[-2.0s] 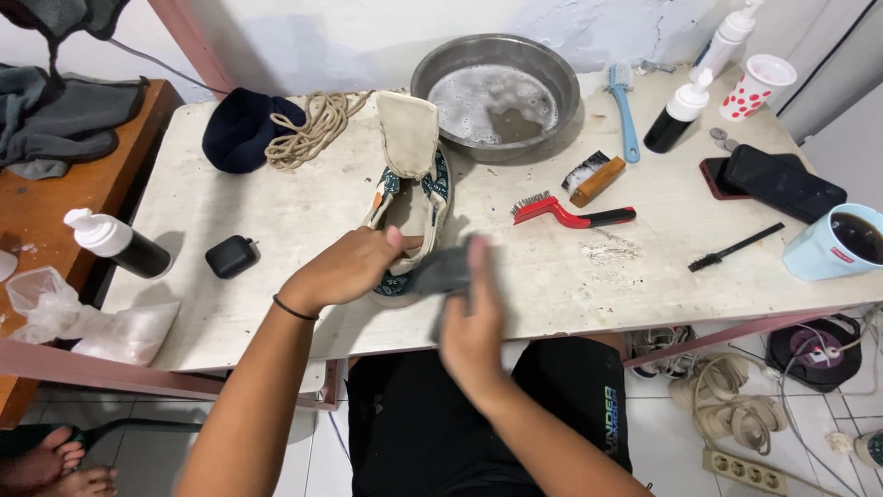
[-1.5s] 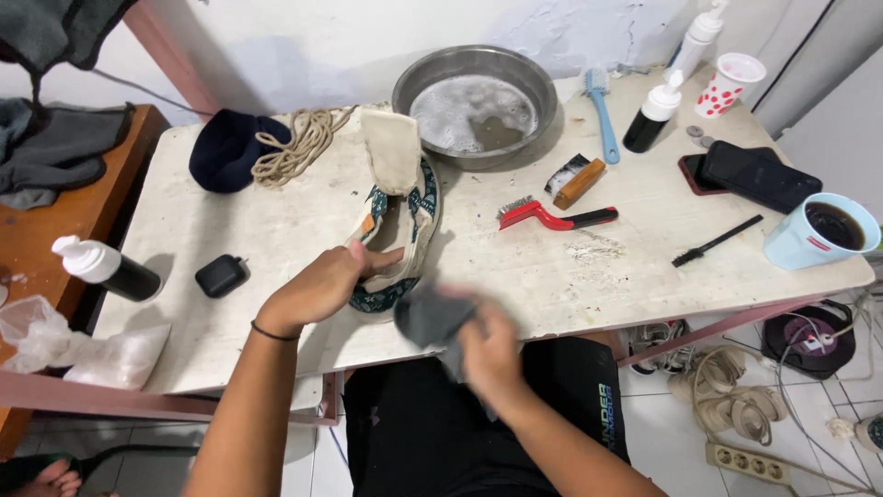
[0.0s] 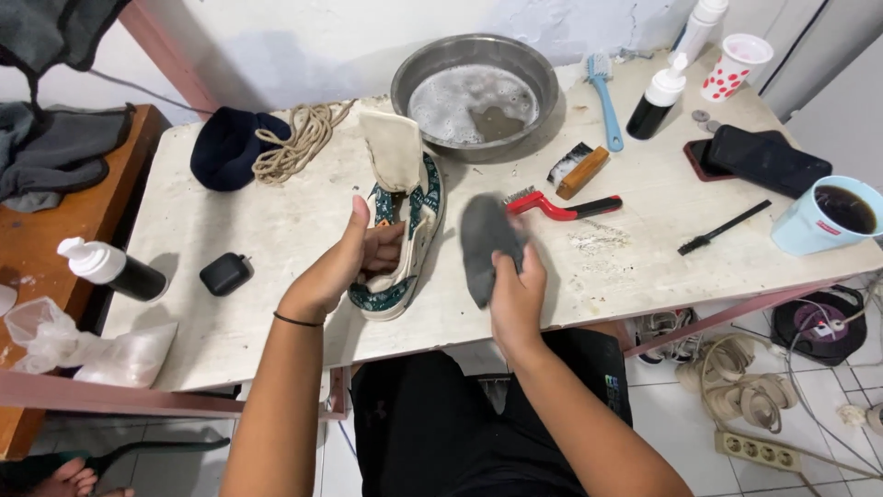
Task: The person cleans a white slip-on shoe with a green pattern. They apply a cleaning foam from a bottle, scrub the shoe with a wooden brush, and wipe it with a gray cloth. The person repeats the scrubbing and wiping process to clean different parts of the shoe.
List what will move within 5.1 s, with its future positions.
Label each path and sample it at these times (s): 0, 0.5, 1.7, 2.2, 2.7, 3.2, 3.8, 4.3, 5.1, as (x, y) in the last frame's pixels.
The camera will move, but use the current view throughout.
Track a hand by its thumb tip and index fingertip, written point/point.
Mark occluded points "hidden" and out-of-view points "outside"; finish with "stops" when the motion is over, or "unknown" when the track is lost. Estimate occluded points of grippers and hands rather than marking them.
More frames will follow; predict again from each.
white shoe with green pattern: (402, 232) (395, 223) (429, 256) (432, 241) (360, 223) (350, 208) (361, 184) (405, 208) (395, 220)
gray cloth: (487, 246) (475, 237) (435, 164) (520, 203) (529, 286) (734, 189) (694, 190) stops
wooden scrub brush: (578, 170) (578, 170) (578, 170) (578, 170) (578, 170) (578, 170) (590, 166) (606, 147) (559, 274)
left hand: (354, 195)/(412, 229) (323, 160)/(405, 190) (305, 268)/(418, 221) (286, 283)/(368, 239) (254, 255)/(323, 196) (182, 200)/(324, 167) (275, 243)/(336, 174) (292, 222)/(400, 178) (296, 262)/(377, 208)
right hand: (486, 263)/(491, 241) (486, 250)/(497, 245) (463, 188)/(420, 178) (556, 254)/(547, 214) (556, 289)/(547, 267) (715, 224)/(729, 191) (586, 171)/(620, 113) (584, 183)/(632, 131) (550, 304)/(579, 260)

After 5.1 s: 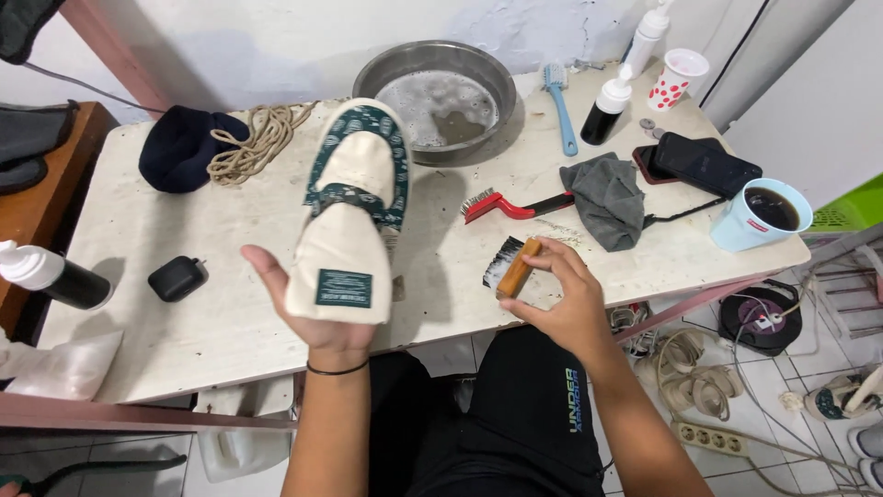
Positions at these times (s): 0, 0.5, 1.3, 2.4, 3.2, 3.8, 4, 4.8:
white shoe with green pattern: (349, 214) (316, 214) (336, 208) (329, 203) (355, 231) (370, 236) (375, 232) (385, 217)
gray cloth: (606, 199) (624, 167) (513, 268) (593, 205) stops
wooden scrub brush: (513, 268) (519, 270) (519, 270) (519, 270) (426, 329) (375, 335) (380, 315) (395, 283)
left hand: (246, 256)/(330, 202) (218, 263)/(289, 195) (235, 253)/(302, 199) (230, 253)/(301, 195) (252, 277)/(322, 224) (278, 288)/(363, 236) (283, 285)/(360, 231) (308, 278)/(375, 230)
right hand: (505, 298)/(532, 254) (636, 188)/(648, 188) (494, 316)/(511, 277) (567, 252)/(590, 206) (426, 390)/(443, 289) (360, 371)/(372, 312) (369, 355)/(386, 292) (384, 317)/(398, 270)

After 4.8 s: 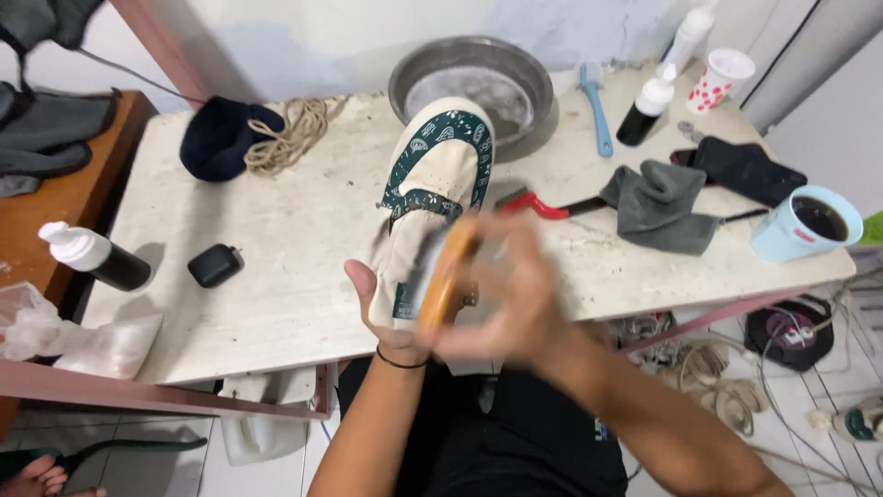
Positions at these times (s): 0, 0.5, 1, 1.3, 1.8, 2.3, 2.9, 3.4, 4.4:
white shoe with green pattern: (428, 214) (430, 212) (434, 214) (433, 221) (407, 226) (396, 244) (405, 249) (411, 239) (422, 236)
wooden scrub brush: (441, 280) (451, 245) (449, 262) (464, 255) (477, 290) (475, 313) (458, 364) (474, 337) (497, 296)
left hand: (349, 272)/(417, 226) (372, 265)/(431, 213) (363, 246)/(436, 212) (381, 261)/(445, 217) (375, 315)/(454, 262) (387, 318)/(474, 287) (390, 322)/(473, 274) (399, 320)/(479, 258) (398, 327)/(471, 236)
right hand: (428, 314)/(447, 268) (422, 304)/(445, 255) (424, 322)/(438, 271) (438, 309)/(457, 263) (450, 323)/(476, 284) (450, 339)/(470, 301) (453, 362)/(472, 327) (468, 341)/(485, 305) (475, 321)/(496, 281)

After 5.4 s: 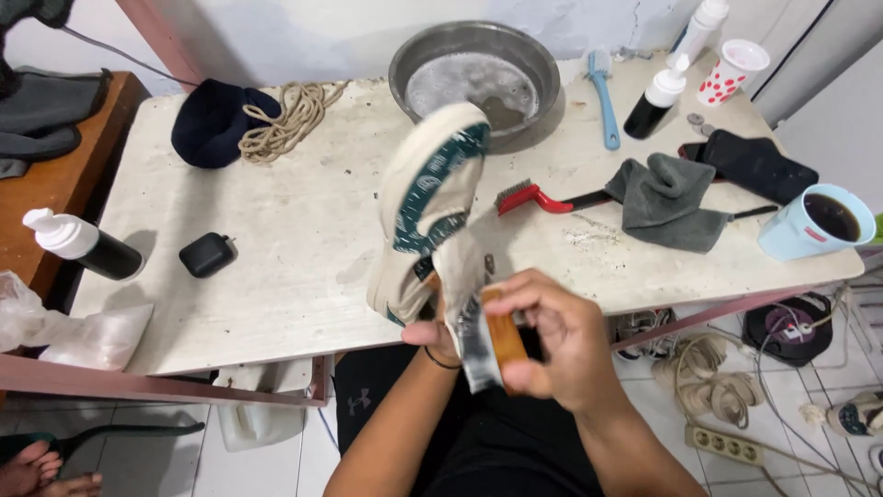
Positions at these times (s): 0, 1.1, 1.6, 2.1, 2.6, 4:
white shoe with green pattern: (432, 224) (416, 229) (445, 236) (489, 221) (495, 233) (402, 247)
wooden scrub brush: (494, 341) (477, 349) (465, 353) (455, 315) (470, 322) (476, 361)
left hand: (407, 332)/(480, 243) (373, 362)/(452, 319) (369, 347)/(452, 317) (394, 290)/(489, 266) (394, 282)/(489, 260) (280, 321)/(367, 259)
right hand: (480, 358)/(492, 299) (469, 373)/(489, 318) (441, 382)/(487, 309) (435, 342)/(470, 281) (460, 344)/(486, 286) (457, 405)/(489, 331)

